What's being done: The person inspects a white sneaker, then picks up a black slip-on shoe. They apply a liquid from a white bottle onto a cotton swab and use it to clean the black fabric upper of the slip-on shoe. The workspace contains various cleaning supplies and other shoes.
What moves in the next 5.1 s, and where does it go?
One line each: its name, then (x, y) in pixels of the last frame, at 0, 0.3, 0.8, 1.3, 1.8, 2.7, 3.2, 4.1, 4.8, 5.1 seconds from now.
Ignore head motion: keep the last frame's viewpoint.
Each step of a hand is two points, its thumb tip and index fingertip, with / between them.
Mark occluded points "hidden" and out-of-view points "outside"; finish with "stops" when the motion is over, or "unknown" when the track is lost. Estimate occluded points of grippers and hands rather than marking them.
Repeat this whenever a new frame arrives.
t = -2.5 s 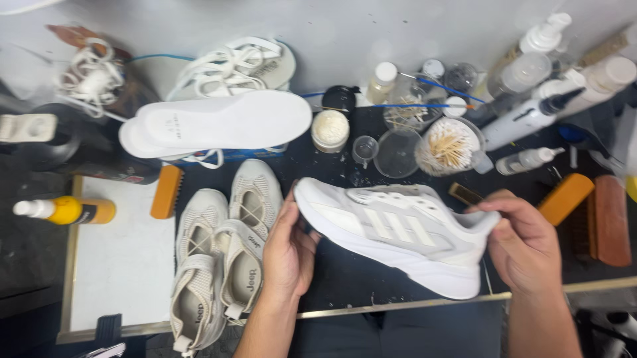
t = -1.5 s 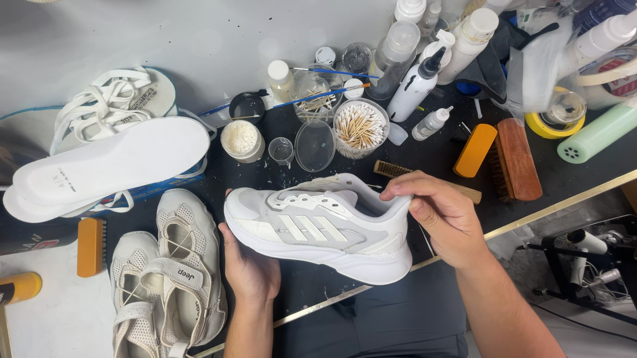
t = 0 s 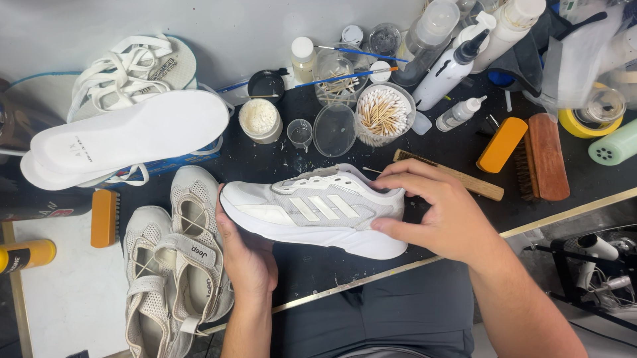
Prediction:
left hand: (217, 217)/(225, 186) (215, 216)/(231, 184) (216, 215)/(230, 185) (217, 216)/(240, 189) (218, 217)/(245, 194) (221, 218)/(244, 192) (217, 221)/(244, 194) (210, 227)/(223, 190) stops
right hand: (378, 229)/(379, 189) (383, 220)/(375, 186) (377, 223)/(376, 178) (392, 200)/(380, 173) (384, 219)/(379, 169) (386, 208)/(378, 170) (396, 202)/(390, 168) (399, 204)/(398, 165) (390, 206)/(389, 156) (375, 218)/(382, 152)

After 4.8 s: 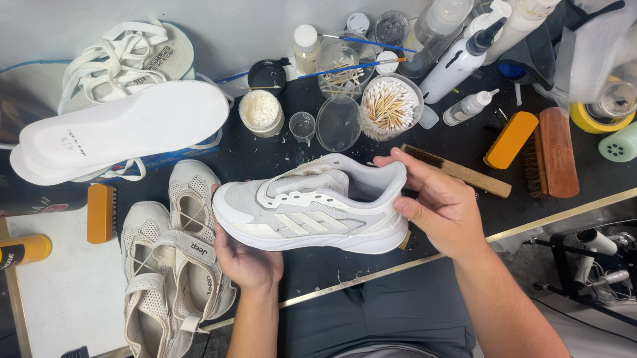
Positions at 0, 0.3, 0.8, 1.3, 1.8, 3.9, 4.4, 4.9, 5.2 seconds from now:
white three-stripe sneaker: (312, 206) (306, 203) (316, 202) (319, 213) (321, 216) outside hidden hidden hidden
tan eraser block: (404, 240) (404, 240) (404, 240) (404, 240) (404, 240) (404, 240) (404, 240) (404, 240) (385, 241)
left hand: (217, 222)/(221, 182) (218, 224)/(220, 184) (193, 245)/(224, 183) (220, 288)/(236, 227) (220, 297)/(236, 239) (277, 243)/(287, 219) (237, 318)/(234, 292) (198, 295)/(185, 288) (225, 280)/(204, 273)
right hand: (396, 204)/(395, 152) (380, 216)/(388, 148) (394, 209)/(399, 156) (400, 203)/(412, 189) (401, 211)/(417, 197) outside unknown

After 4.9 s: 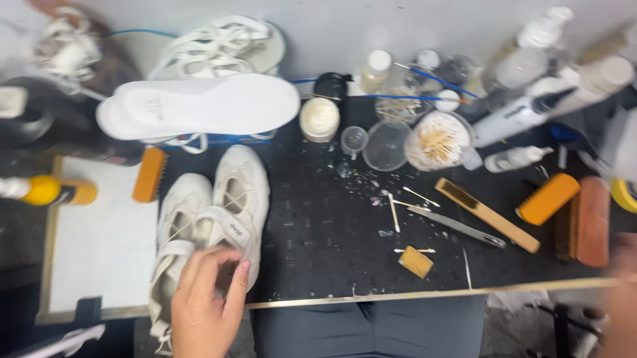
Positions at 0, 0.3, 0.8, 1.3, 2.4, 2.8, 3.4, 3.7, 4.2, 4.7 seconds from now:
tan eraser block: (416, 262) (415, 263) (502, 208) (503, 202) (489, 198) stops
small jar of white cream: (320, 119) (320, 119) (320, 119) (320, 119) (320, 129) (311, 141) (314, 143) (315, 144) (319, 143) (318, 140)
short used swab stick: (328, 99) (328, 99) (328, 99) (328, 99) (328, 99) (328, 99) (341, 78) (349, 64) hidden hidden
left hand: (244, 265)/(235, 256) (261, 260)/(243, 248) (322, 222)/(309, 202) (335, 171)/(317, 164) (332, 148)/(300, 142) (321, 157)/(290, 151) (326, 158)/(293, 150) (325, 159)/(293, 150) (329, 160)/(296, 149) (325, 156)/(291, 147)
right hand: (583, 266)/(599, 259) (406, 275)/(414, 256) (493, 216)/(504, 208) (495, 209)/(505, 201) (376, 148)/(370, 121) (323, 107)/(331, 78) (327, 95)/(327, 96) (348, 78)/(351, 68) (414, 110)/(429, 83) (313, 103)/(329, 79)

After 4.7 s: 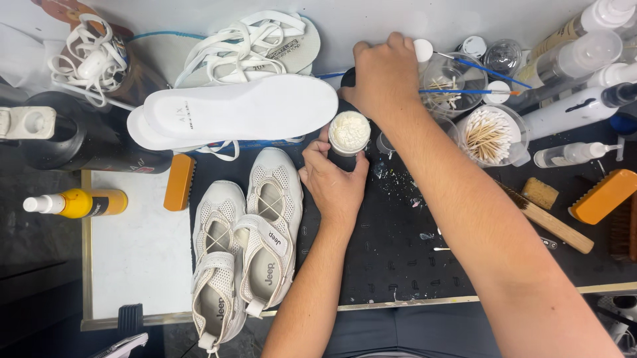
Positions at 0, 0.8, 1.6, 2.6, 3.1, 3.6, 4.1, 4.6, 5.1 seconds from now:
small jar of white cream: (349, 134) (349, 134) (353, 133) (349, 147) (347, 151) (345, 150) (338, 152) (342, 149) (340, 146)
black round jar lid: (350, 82) hidden (364, 65) (354, 132) (354, 137) (350, 135) (342, 133) (345, 135) (342, 127)
left hand: (361, 154)/(326, 146) (364, 154)/(328, 146) (366, 153)/(330, 146) (366, 156)/(320, 138) stops
right hand: (346, 95)/(364, 68) (355, 87)/(376, 73) (354, 74)/(365, 34) (358, 161)/(377, 139) (359, 163)/(350, 124) (358, 162)/(355, 127) (339, 155)/(358, 118) (352, 158)/(351, 111) (341, 152)/(364, 113)

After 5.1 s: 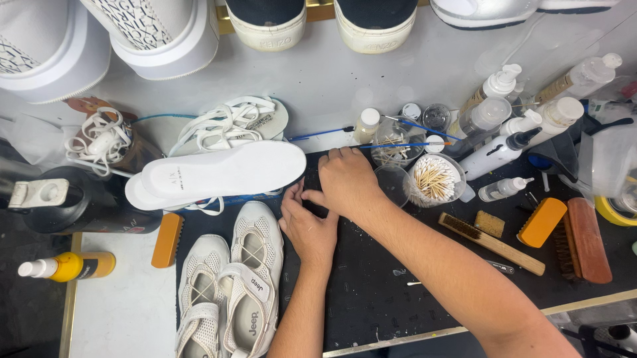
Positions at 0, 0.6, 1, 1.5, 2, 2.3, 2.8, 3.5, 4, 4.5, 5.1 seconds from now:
small jar of white cream: (313, 197) (313, 199) (313, 196) (315, 196) (320, 189) (320, 190) (320, 187) stops
black slip-on shoe with tiger embroidery: (267, 22) (267, 22) (267, 22) (267, 22) (267, 22) (258, 20) (265, 4) (429, 214) (400, 295) (383, 288) (383, 294)
left hand: (338, 202)/(297, 188) (333, 204)/(297, 187) (334, 205)/(297, 187) (332, 206)/(298, 186) (332, 201)/(292, 184) (331, 205)/(291, 185) (330, 205)/(291, 184) (337, 221)/(303, 194) (323, 293)/(316, 281) (396, 298)/(373, 267) (396, 293)/(383, 266)
right hand: (314, 202)/(330, 168) (318, 203)/(324, 174) (316, 201)/(326, 166) (321, 204)/(320, 152) (308, 57)/outside (263, 8)/outside (297, 37)/outside (522, 357)/(533, 304) (472, 329)/(476, 297) (465, 285)/(437, 261) (439, 195)/(439, 190)

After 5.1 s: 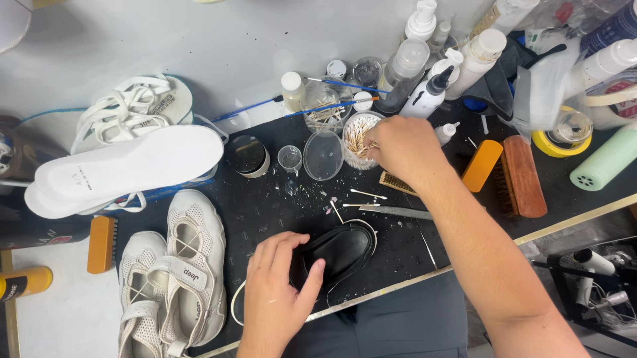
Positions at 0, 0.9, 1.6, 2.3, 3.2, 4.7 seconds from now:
cotton swab: hidden (360, 194) (311, 200) (282, 188) (271, 188) (318, 210)
white bottle with black nozzle: (425, 99) (425, 99) (421, 102) (365, 207) (376, 191) (375, 175)
small black nozzle cap: (449, 70) (449, 70) (449, 70) (328, 190) hidden (235, 195)
left hand: (320, 265)/(304, 240) (358, 220)/(343, 192) (312, 205)/(314, 223) (334, 194)/(297, 206) (290, 210)/(266, 209) (322, 216)/(333, 217)
right hand: (370, 155)/(371, 150) (368, 194)/(367, 189) (412, 113)/(440, 96) (351, 232)/(362, 189) (363, 214)/(371, 170) (367, 197)/(360, 167)

